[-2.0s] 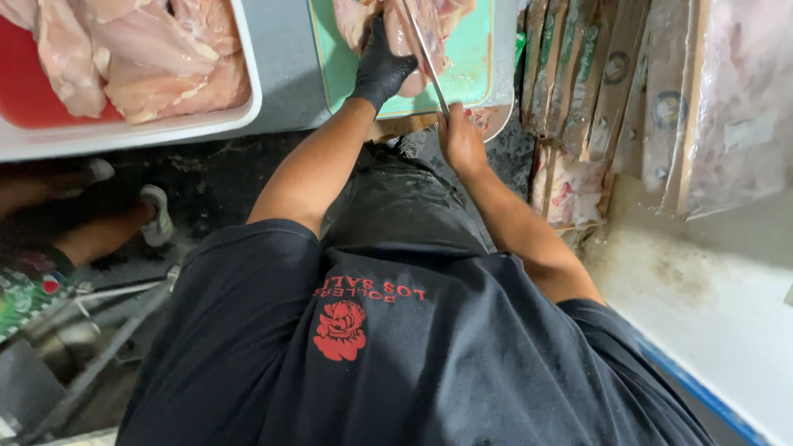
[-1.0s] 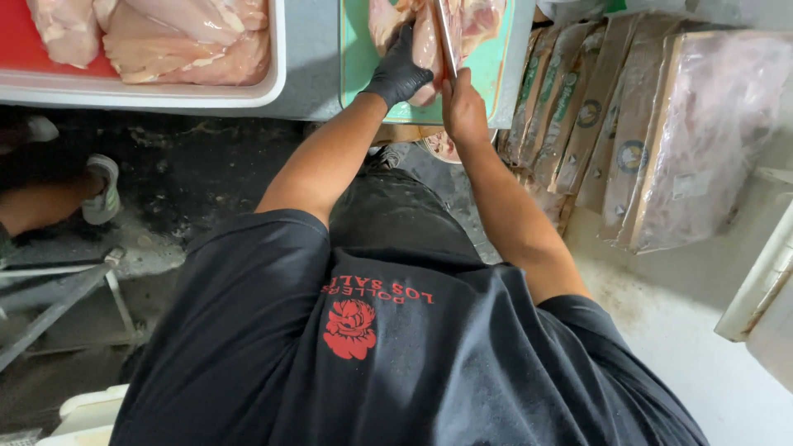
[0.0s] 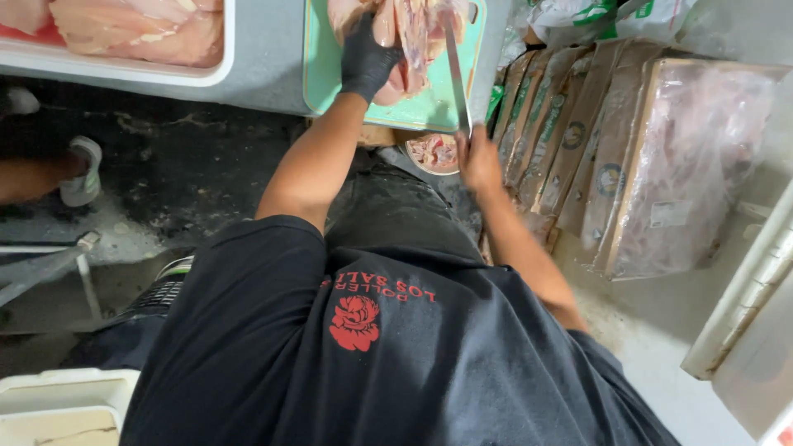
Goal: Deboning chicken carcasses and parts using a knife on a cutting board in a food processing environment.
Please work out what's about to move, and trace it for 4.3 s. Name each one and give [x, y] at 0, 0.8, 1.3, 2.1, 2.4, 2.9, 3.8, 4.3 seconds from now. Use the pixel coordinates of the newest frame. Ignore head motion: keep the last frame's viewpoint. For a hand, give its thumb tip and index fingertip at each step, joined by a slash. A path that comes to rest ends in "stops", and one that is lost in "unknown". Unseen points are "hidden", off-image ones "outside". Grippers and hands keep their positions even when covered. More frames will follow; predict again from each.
large kitchen knife: [456, 81] [404, 52] [415, 74] [408, 50] [417, 95] [416, 96] [407, 87] [400, 83]
left hand: [397, 47]/[381, 12] [396, 36]/[390, 18] [394, 39]/[393, 27] [383, 42]/[392, 23] [379, 49]/[386, 29] [373, 64]/[377, 36] [374, 77]/[375, 42] [361, 83]/[374, 54]
right hand: [459, 136]/[468, 133] [412, 114]/[423, 118] [422, 127]/[434, 135] [425, 108]/[439, 115] [430, 142]/[442, 151] [428, 149]/[442, 153] [422, 141]/[440, 140] [417, 130]/[433, 131]

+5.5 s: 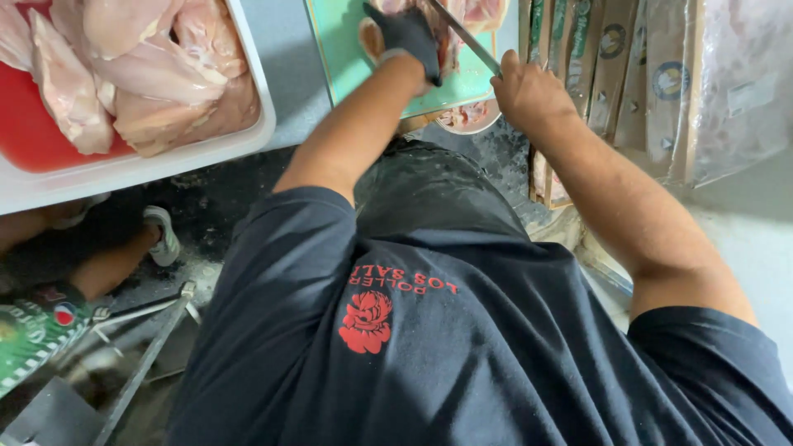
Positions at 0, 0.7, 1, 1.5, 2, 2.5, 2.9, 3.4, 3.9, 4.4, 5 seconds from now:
large kitchen knife: [468, 40] [449, 77] [477, 111] [429, 104] [447, 88] [431, 65] [418, 70] [402, 67] [454, 101] [476, 99] [475, 101]
raw chicken carcass: [446, 22] [444, 40] [441, 39] [431, 37] [437, 41] [445, 38] [440, 32] [448, 20] stops
boneless chicken breast fillet: hidden [382, 78] [372, 86] [374, 95] [371, 91] [358, 87] [356, 86] [361, 90] [377, 72] [367, 78] [375, 72]
left hand: [436, 65]/[420, 31] [424, 90]/[398, 58] [405, 103]/[386, 73] [378, 112]/[371, 84] [405, 94]/[397, 62] [388, 83]/[362, 63] [382, 90]/[367, 60] [382, 93]/[368, 62] [386, 57]/[367, 31] [365, 57]/[367, 67] [384, 72]/[381, 45]
right hand: [496, 80]/[510, 78] [474, 111]/[488, 115] [504, 129]/[507, 128] [451, 136]/[463, 134] [469, 116]/[484, 122] [456, 101]/[471, 107] [445, 105]/[462, 112] [422, 100]/[433, 102] [470, 130]/[478, 130] [483, 146]/[492, 149] [482, 147]/[494, 157]

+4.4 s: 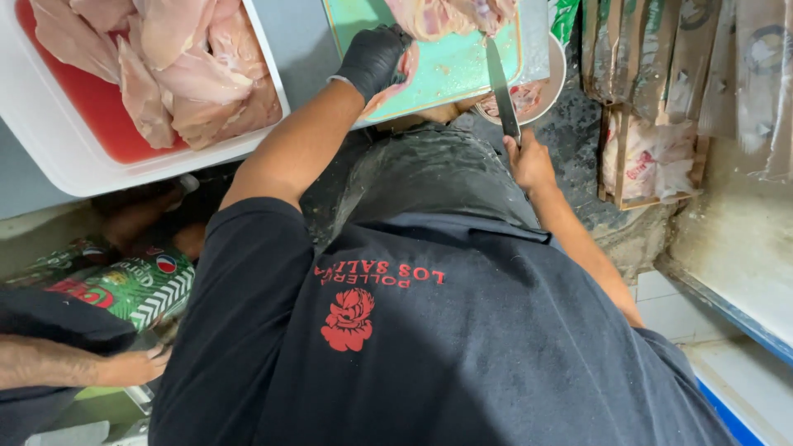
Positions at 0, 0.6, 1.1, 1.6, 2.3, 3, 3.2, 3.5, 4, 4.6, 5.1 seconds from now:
large kitchen knife: [499, 89] [496, 92] [465, 104] [443, 95] [434, 67] [458, 81] [444, 86] [464, 71] [587, 96] [659, 122] [638, 103]
raw chicken carcass: [451, 15] [451, 15] [451, 15] [451, 15] [451, 15] [451, 15] [451, 15] [451, 15] [451, 15] [451, 15] [474, 13]
boneless chicken breast fillet: [394, 74] [399, 69] [397, 80] [405, 74] [407, 87] [386, 92] [307, 61] [248, 61] [257, 60] stops
small chicken trimming: hidden hidden hidden hidden [422, 72] [422, 72] [422, 72] [422, 72] [459, 42] [638, 56] hidden
left hand: [390, 55]/[391, 64] [406, 68]/[403, 42] [414, 96]/[396, 54] [414, 97]/[396, 65] [400, 98]/[401, 77] [387, 102]/[384, 78] [313, 75]/[308, 55] [264, 44]/[213, 18] [449, 73]/[458, 54] [573, 88]/[591, 81] unknown
right hand: [506, 138]/[518, 141] [504, 139]/[518, 149] [488, 145]/[505, 146] [473, 124]/[486, 120] [471, 100]/[484, 103] [480, 120]/[489, 103] [467, 132]/[485, 134] [480, 118]/[486, 114] [570, 147]/[579, 156] [627, 166]/[630, 175] [619, 147]/[622, 153]

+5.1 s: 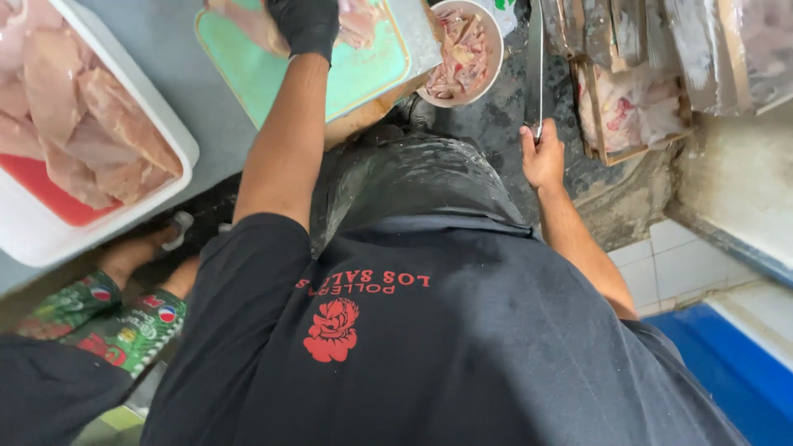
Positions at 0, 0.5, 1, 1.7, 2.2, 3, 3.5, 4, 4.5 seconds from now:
large kitchen knife: [537, 77] [424, 69] [333, 64] [320, 47] [326, 68] [351, 93] [310, 75] [332, 91] [333, 98]
raw chicken carcass: [316, 26] [338, 22] [324, 26] [322, 13] [325, 12] [353, 26] [347, 32] [352, 27] [352, 12]
right hand: [527, 127]/[534, 132] [445, 126]/[457, 120] [352, 89]/[364, 82] [377, 81]/[376, 59] [348, 93]/[377, 110] [381, 129]/[400, 124] [327, 96]/[349, 94] [358, 122]/[377, 123] [356, 125]/[380, 129]

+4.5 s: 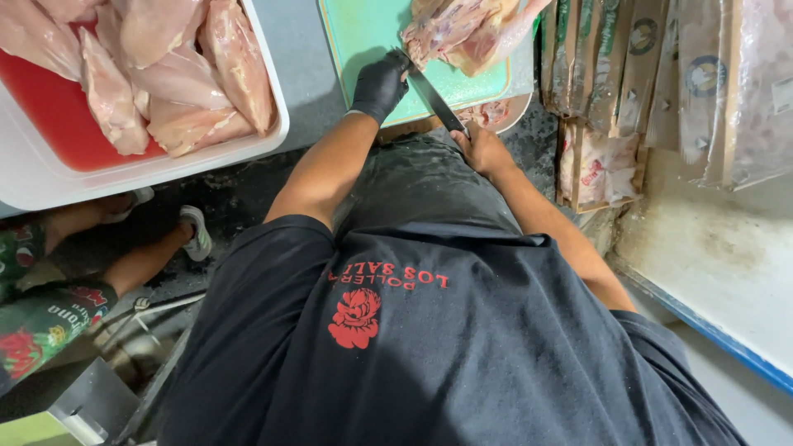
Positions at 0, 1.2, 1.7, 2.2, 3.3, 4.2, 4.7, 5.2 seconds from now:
large kitchen knife: [435, 102] [430, 106] [450, 114] [434, 89] [499, 155] [544, 132] [545, 131] [548, 116]
raw chicken carcass: [468, 30] [465, 34] [465, 34] [465, 34] [465, 34] [459, 42] [456, 46] [447, 47]
thin chicken bone scrap: hidden [392, 76] [405, 70] [408, 74] [541, 110] hidden hidden hidden
left hand: [401, 82]/[408, 65] [368, 27]/[362, 14] [394, 83]/[395, 69] [406, 76]/[396, 91] [514, 113]/[523, 111] unknown
right hand: [453, 132]/[470, 140] [453, 147]/[463, 150] [470, 155]/[486, 162] [457, 128]/[464, 129] [507, 184]/[516, 192] [545, 179]/[548, 187] [543, 178]/[550, 191] [547, 176]/[560, 170]

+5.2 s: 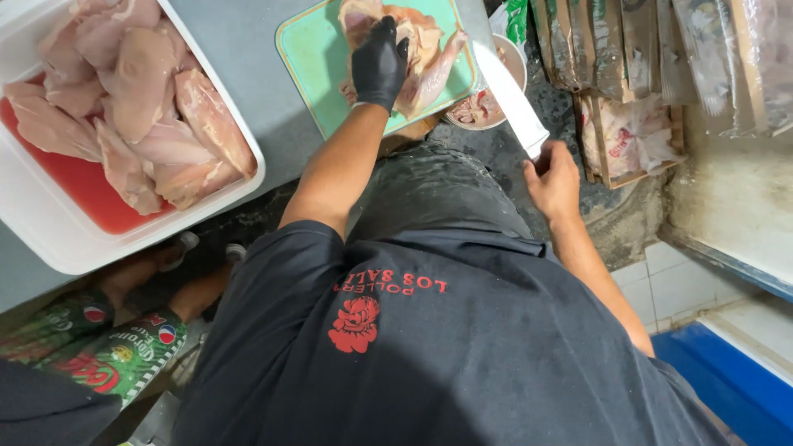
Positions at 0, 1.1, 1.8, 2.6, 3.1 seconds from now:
large kitchen knife: [513, 102] [449, 93] [416, 62] [492, 58] [492, 60]
left hand: [405, 37]/[393, 21] [404, 56]/[395, 38] [398, 56]/[392, 43] [410, 43]/[416, 20] [410, 33]/[406, 26]
right hand: [524, 162]/[538, 154] [462, 137]/[474, 153] [431, 103]/[445, 118] [497, 107]/[508, 121] [494, 104]/[507, 126]

